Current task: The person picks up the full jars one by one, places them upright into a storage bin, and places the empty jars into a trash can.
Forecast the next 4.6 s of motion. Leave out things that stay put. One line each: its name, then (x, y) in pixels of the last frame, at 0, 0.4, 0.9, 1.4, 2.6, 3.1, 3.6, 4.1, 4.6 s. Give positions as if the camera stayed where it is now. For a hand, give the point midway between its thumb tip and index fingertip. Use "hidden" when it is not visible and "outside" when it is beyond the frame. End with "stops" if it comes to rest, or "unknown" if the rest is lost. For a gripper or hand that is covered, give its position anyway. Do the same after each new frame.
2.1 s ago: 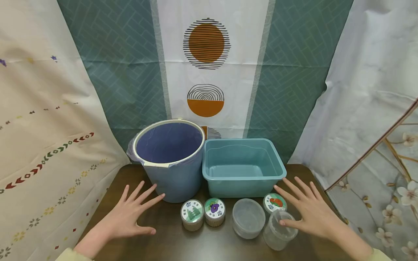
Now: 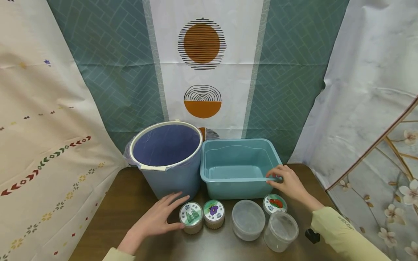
filled jar with green tree lid: (191, 217) (191, 217) (192, 219) (193, 219) (204, 205) (221, 181) (230, 163) (240, 155) (243, 154)
left hand: (184, 212) (190, 211) (195, 215) (197, 218) (210, 205) (228, 180) (237, 160) (247, 152) (251, 150)

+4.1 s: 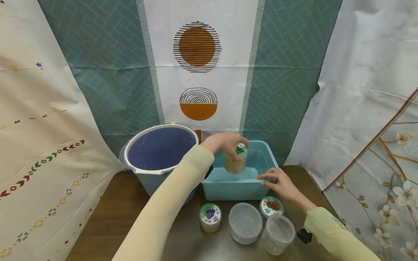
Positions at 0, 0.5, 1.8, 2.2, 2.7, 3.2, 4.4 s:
filled jar with green tree lid: (236, 157) (240, 156) (236, 170) stops
left hand: (243, 154) (247, 153) (248, 155) (246, 154) (247, 156) (244, 170) (223, 207)

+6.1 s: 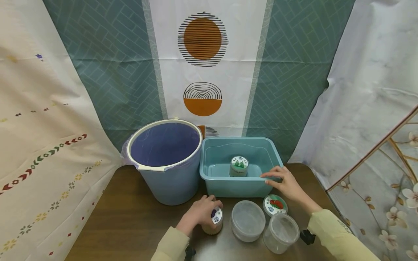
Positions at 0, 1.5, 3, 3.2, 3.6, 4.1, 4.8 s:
filled jar with purple grape lid: (212, 218) (216, 181) (220, 152) (219, 152) (220, 150) (219, 157) (215, 171)
left hand: (217, 219) (223, 181) (226, 151) (224, 150) (225, 148) (226, 144) (226, 142)

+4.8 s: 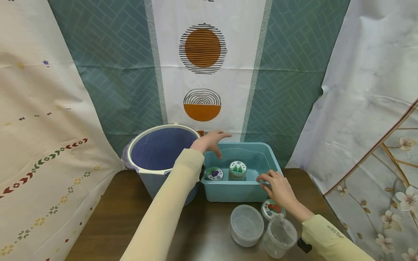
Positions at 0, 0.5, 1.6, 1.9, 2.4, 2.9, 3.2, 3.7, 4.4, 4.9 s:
left hand: (225, 146) (226, 145) (196, 150) (182, 155) (165, 168) (152, 176) stops
right hand: (258, 185) (258, 185) (257, 185) (257, 186) (258, 185) (258, 185) (258, 185) (258, 185) (260, 198) (263, 220)

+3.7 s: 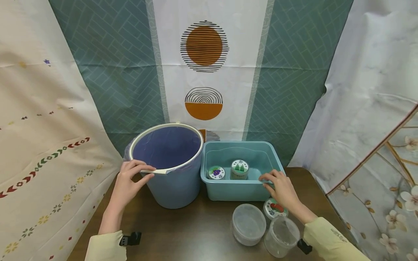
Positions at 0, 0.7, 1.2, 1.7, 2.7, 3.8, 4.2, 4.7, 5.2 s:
tall empty clear jar: (282, 237) (282, 237) (282, 237) (281, 239) (280, 238) (272, 217) (256, 194) (231, 150) (195, 130)
right hand: (260, 184) (263, 197) (266, 219) (271, 233) (277, 237) (265, 207) (248, 186) (220, 142) (184, 121)

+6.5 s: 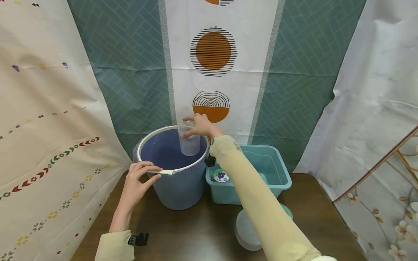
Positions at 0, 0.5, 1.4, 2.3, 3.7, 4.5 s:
right hand: (180, 128) (182, 131) (188, 133) (204, 148) (239, 191) (240, 213)

